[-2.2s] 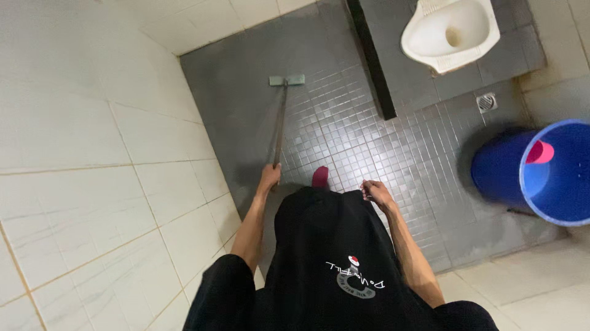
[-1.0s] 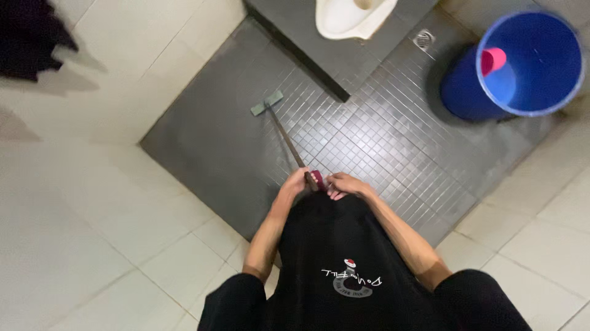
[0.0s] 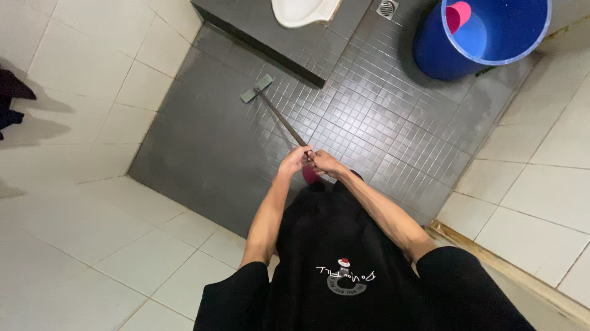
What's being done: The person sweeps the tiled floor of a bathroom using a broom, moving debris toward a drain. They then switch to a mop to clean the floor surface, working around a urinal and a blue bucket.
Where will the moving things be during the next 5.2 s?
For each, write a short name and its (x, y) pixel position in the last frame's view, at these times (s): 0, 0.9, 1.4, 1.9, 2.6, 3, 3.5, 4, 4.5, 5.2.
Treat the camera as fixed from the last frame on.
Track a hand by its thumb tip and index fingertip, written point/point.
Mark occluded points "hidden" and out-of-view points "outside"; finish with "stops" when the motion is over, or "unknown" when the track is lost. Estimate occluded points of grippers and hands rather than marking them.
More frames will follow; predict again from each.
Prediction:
long-handled green scrub brush: (285, 122) (365, 150) (404, 149) (402, 148) (410, 115) (418, 119) (445, 170) (482, 187) (522, 159) (518, 167)
left hand: (314, 143)/(313, 150) (393, 194)/(377, 204) (419, 193)/(413, 196) (406, 191)/(407, 183) (392, 167)/(394, 157) (395, 171)/(398, 163) (417, 184)/(421, 180) (427, 193)/(430, 190) (418, 190)/(422, 186) (422, 188)/(426, 186)
right hand: (308, 151)/(309, 161) (390, 202)/(386, 211) (410, 198)/(405, 203) (403, 187)/(400, 194) (409, 139)/(405, 149) (419, 149)/(413, 160) (443, 211)/(432, 219) (469, 221)/(456, 226) (509, 181)/(497, 187) (500, 195)/(485, 202)

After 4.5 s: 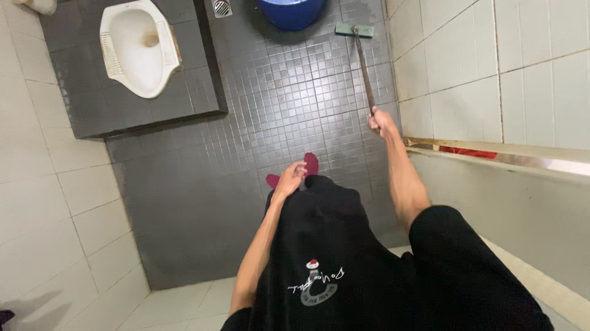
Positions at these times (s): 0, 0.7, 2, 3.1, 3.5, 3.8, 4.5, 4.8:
long-handled green scrub brush: (365, 76) (367, 86) (388, 102) (334, 147) (290, 131) (267, 128) (264, 150) (238, 150)
left hand: (303, 171)/(305, 164) (303, 168)/(307, 162) (318, 169)/(323, 164) (350, 184)/(354, 173) (320, 162)/(320, 153) (295, 155)/(294, 146) (309, 166)/(308, 168) (287, 162)/(288, 167)
right hand: (372, 101)/(367, 114) (373, 118)/(366, 133) (391, 134)/(385, 145) (364, 186)/(365, 199) (317, 157)/(319, 170) (290, 151)/(294, 165) (316, 189)/(322, 198) (294, 187)/(304, 194)

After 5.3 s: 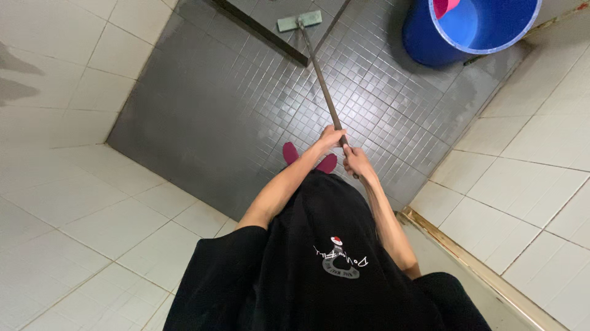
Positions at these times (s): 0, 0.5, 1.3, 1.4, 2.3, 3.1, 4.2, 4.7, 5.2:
long-handled green scrub brush: (325, 92) (322, 85) (321, 76) (321, 74) (325, 93) (341, 136) (242, 114) (229, 149) (204, 151)
left hand: (348, 129)/(347, 135) (345, 125)/(343, 130) (339, 115)/(334, 112) (339, 115)/(336, 110) (342, 125)/(342, 127) (368, 168)/(365, 168) (274, 127)/(274, 131) (258, 142)/(259, 144) (233, 143)/(236, 141)
right hand: (345, 146)/(344, 156) (340, 135)/(337, 146) (338, 126)/(335, 137) (338, 123)/(334, 134) (342, 148)/(342, 159) (369, 196)/(369, 207) (281, 157)/(285, 165) (256, 161)/(267, 169) (225, 160)/(234, 165)

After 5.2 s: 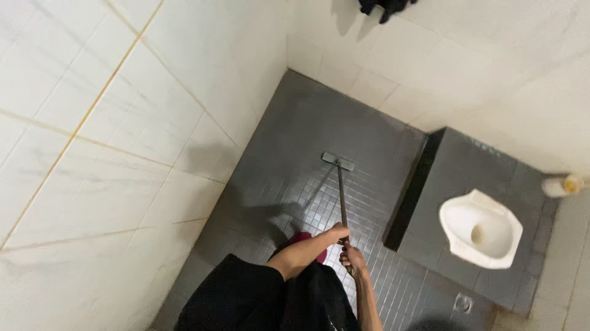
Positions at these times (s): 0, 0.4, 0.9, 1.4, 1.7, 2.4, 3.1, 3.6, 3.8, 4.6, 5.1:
long-handled green scrub brush: (343, 208) (347, 219) (314, 253) (240, 314) outside outside outside (181, 294) (186, 285) (210, 242) (226, 221)
left hand: (352, 232)/(353, 233) (366, 237)/(365, 239) (334, 241)/(337, 246) (257, 272)/(259, 276) (217, 290)/(221, 298) (212, 303)/(218, 306) (223, 310)/(228, 310) (206, 259)/(208, 260) (213, 250)/(216, 253) (238, 219)/(237, 220) (251, 201)/(257, 199)
right hand: (343, 235)/(340, 245) (357, 249)/(358, 262) (355, 292)/(357, 285) outside outside outside outside outside (194, 326)/(202, 323) (222, 286)/(234, 288) (276, 240)/(287, 247)

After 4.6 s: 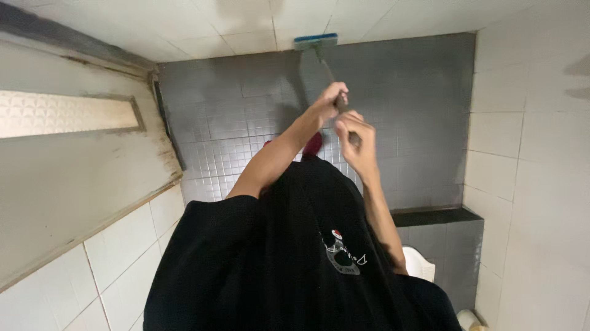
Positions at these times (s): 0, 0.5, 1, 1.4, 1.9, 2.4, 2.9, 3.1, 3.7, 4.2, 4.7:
long-handled green scrub brush: (332, 79) (387, 85) (375, 88) (380, 71) (384, 76) (359, 80) (309, 85) (335, 79) (328, 75) (267, 89) (278, 90)
left hand: (347, 90)/(344, 89) (398, 95)/(397, 99) (379, 98)/(377, 101) (383, 76)/(382, 78) (385, 82)/(387, 86) (360, 85)/(360, 88) (314, 86)/(314, 88) (341, 84)/(335, 89) (333, 80)/(330, 83) (280, 84)/(279, 88) (299, 99)/(298, 106)
right hand: (337, 124)/(336, 135) (451, 156)/(440, 168) (402, 142)/(396, 156) (406, 101)/(400, 114) (409, 107)/(403, 118) (381, 117)/(382, 122) (340, 116)/(345, 125) (347, 111)/(355, 121) (342, 103)/(345, 110) (294, 112)/(298, 121) (259, 142)/(280, 148)

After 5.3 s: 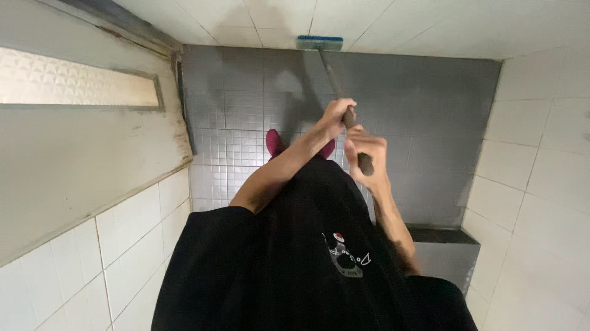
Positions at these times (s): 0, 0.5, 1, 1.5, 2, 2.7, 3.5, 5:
long-handled green scrub brush: (338, 93) (329, 80) (378, 114) (395, 130) (377, 120) (307, 95) (229, 75) (155, 92)
left hand: (352, 102)/(351, 107) (344, 84)/(342, 88) (394, 120)/(398, 136) (426, 163)/(430, 190) (405, 131)/(407, 160) (336, 97)/(340, 113) (254, 77)/(254, 85) (174, 102)/(175, 111)
right hand: (346, 141)/(355, 158) (331, 106)/(334, 120) (451, 243)/(447, 239) outside/(526, 305) (526, 277)/(495, 263) (346, 165)/(351, 184) (220, 107)/(227, 113) (138, 172)/(129, 162)

